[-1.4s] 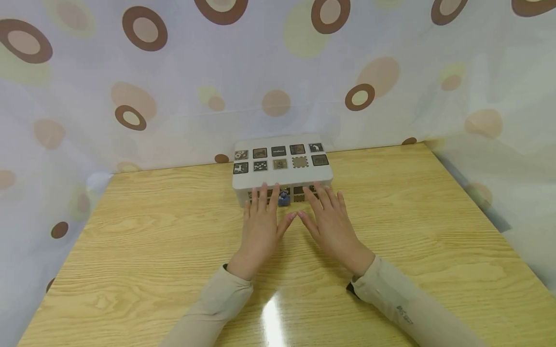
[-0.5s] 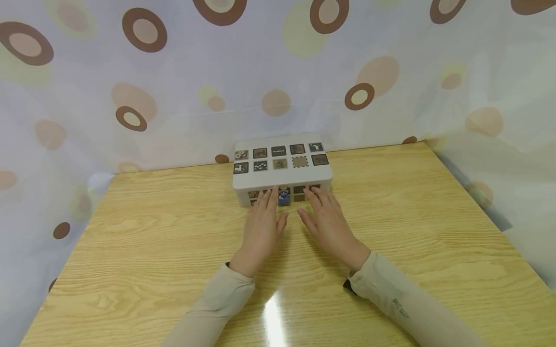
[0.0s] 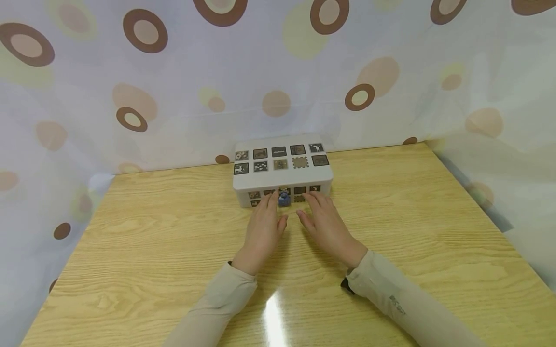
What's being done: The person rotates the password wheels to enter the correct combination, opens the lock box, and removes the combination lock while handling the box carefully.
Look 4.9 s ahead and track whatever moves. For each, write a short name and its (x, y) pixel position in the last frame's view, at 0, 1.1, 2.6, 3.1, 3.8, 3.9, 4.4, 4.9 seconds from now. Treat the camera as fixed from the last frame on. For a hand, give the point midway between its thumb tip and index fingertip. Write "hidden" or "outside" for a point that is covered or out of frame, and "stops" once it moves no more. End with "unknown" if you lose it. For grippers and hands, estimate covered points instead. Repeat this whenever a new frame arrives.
right hand: (307, 202) (301, 202) stops

